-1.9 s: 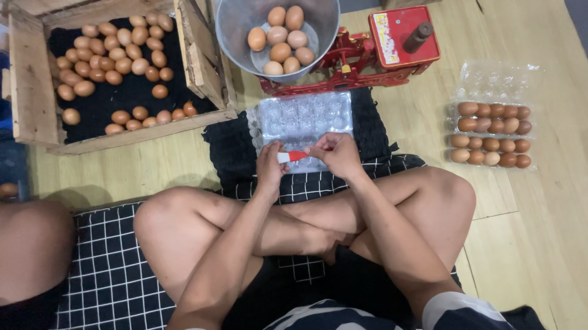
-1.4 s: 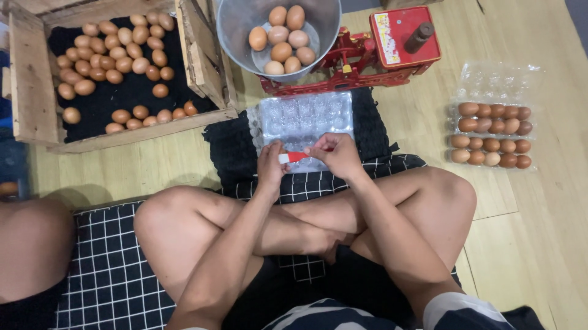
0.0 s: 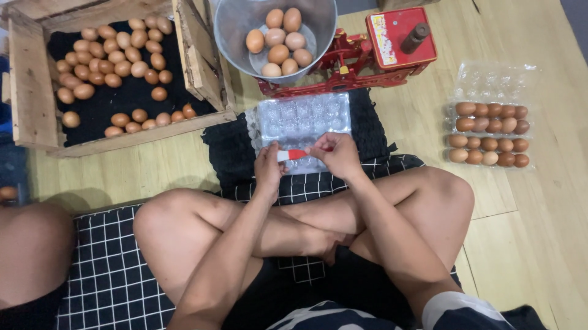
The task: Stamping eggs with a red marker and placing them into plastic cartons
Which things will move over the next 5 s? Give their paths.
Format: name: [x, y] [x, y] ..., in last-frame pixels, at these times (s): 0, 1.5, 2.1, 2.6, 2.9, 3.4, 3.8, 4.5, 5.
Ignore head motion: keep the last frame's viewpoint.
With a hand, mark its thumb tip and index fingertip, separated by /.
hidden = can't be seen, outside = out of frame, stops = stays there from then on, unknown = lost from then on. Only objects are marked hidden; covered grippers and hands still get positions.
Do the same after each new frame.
red brush with white bristles: [300, 154] [311, 141] [315, 142] [318, 165] [318, 171] [317, 144] [272, 163] [283, 162] [281, 154]
brown egg: [278, 157] [273, 139] [274, 149] stops
left hand: [276, 142]/[281, 150] [281, 140]/[274, 128] [277, 149]/[266, 136] [88, 171]/[99, 153] [267, 141]/[251, 140] [273, 212]/[268, 199] [237, 247]/[232, 236] [233, 227]/[232, 220] [287, 53]/[278, 43]
right hand: [307, 153]/[314, 151] [317, 140]/[325, 141] [321, 142]/[327, 143] [322, 161]/[332, 165] [324, 166]/[331, 170] [325, 142]/[329, 144] [276, 157]/[282, 157] [288, 157]/[290, 158] [291, 154]/[287, 148]

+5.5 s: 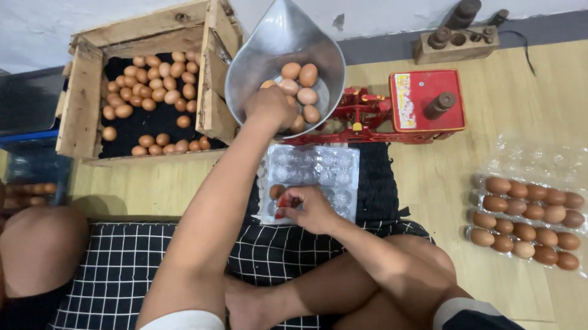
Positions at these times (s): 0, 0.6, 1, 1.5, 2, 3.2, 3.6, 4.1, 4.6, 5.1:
red brush with white bristles: [285, 206] [275, 211] [269, 212] [274, 193] [275, 188] [275, 194] [280, 183] [280, 187] [277, 185] [283, 189]
brown egg: [289, 103] [206, 232] [214, 271] [263, 222] [265, 213] [264, 213] [264, 204] [267, 206] stops
left hand: [295, 105]/[280, 104] [211, 238]/[204, 223] [206, 274]/[218, 261] [252, 214]/[262, 210] [256, 208]/[267, 204] [258, 209]/[270, 208] [261, 195]/[268, 193] [258, 197]/[270, 201] stops
right hand: [276, 213]/[278, 210] [271, 208]/[286, 211] [268, 202]/[271, 208] [284, 178]/[277, 183] [279, 179]/[274, 186] [277, 183]/[274, 186] [285, 174]/[283, 174] [285, 176]/[282, 180] [283, 176]/[276, 180] [274, 191]/[273, 190]

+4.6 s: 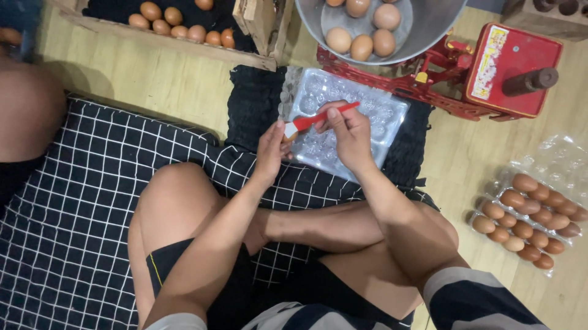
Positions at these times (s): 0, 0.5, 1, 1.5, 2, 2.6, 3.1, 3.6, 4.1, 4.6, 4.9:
right hand: [330, 108]/[319, 111] [313, 123]/[312, 121] [316, 120]/[311, 120] [316, 119]/[310, 120] [311, 124]/[305, 124] [314, 123]/[309, 120] [316, 121]/[311, 118] stops

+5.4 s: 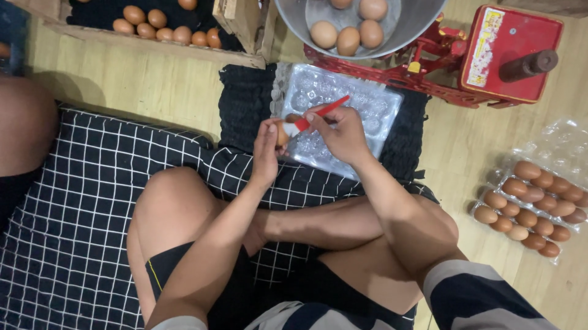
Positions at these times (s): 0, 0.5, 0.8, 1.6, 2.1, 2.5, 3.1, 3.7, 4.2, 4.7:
left hand: [272, 126]/[283, 122] [274, 126]/[287, 122] [273, 126]/[289, 122] [271, 126]/[289, 125] [271, 126]/[288, 124] [276, 128]/[289, 125] [285, 131]/[285, 115] [300, 140]/[288, 120] [302, 143]/[290, 125] [303, 144]/[291, 126]

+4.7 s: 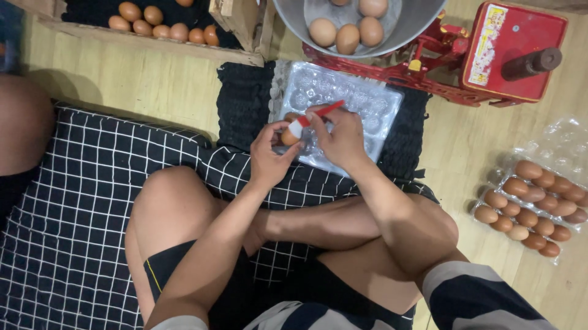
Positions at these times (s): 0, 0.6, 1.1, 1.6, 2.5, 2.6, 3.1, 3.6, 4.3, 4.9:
left hand: [302, 144]/[290, 125] [296, 136]/[283, 117] stops

